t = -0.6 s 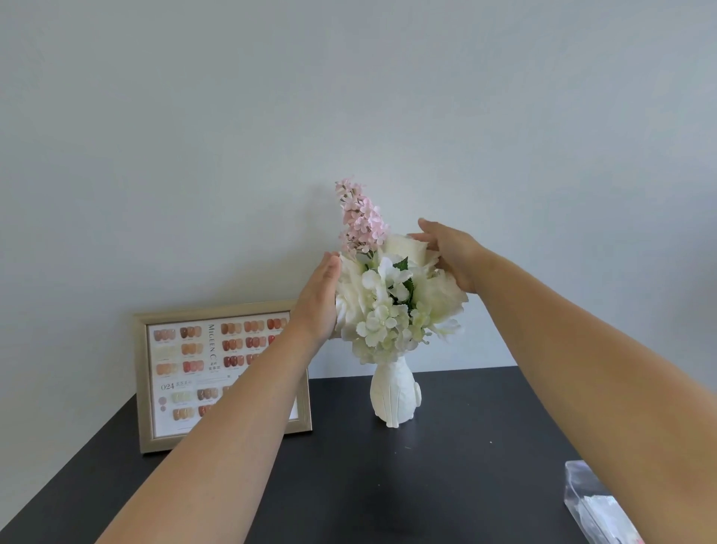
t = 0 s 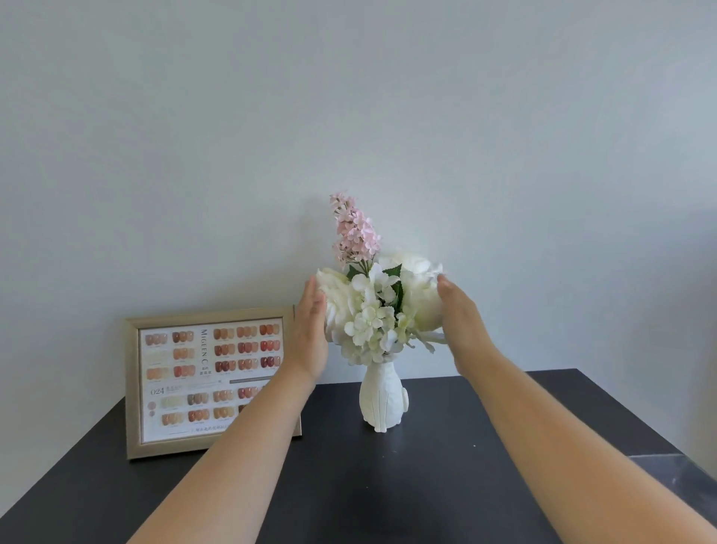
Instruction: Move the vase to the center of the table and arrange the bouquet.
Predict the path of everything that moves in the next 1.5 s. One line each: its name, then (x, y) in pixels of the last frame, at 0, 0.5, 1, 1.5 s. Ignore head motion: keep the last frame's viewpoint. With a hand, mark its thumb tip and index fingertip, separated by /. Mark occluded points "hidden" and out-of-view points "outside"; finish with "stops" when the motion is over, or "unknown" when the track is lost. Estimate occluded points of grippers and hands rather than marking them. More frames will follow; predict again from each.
left hand: (324, 290)/(317, 275) (306, 332)/(304, 320) (368, 410)/(360, 376) (367, 418)/(355, 380)
right hand: (440, 283)/(428, 278) (467, 346)/(470, 324) (402, 410)/(399, 390) (398, 411)/(389, 386)

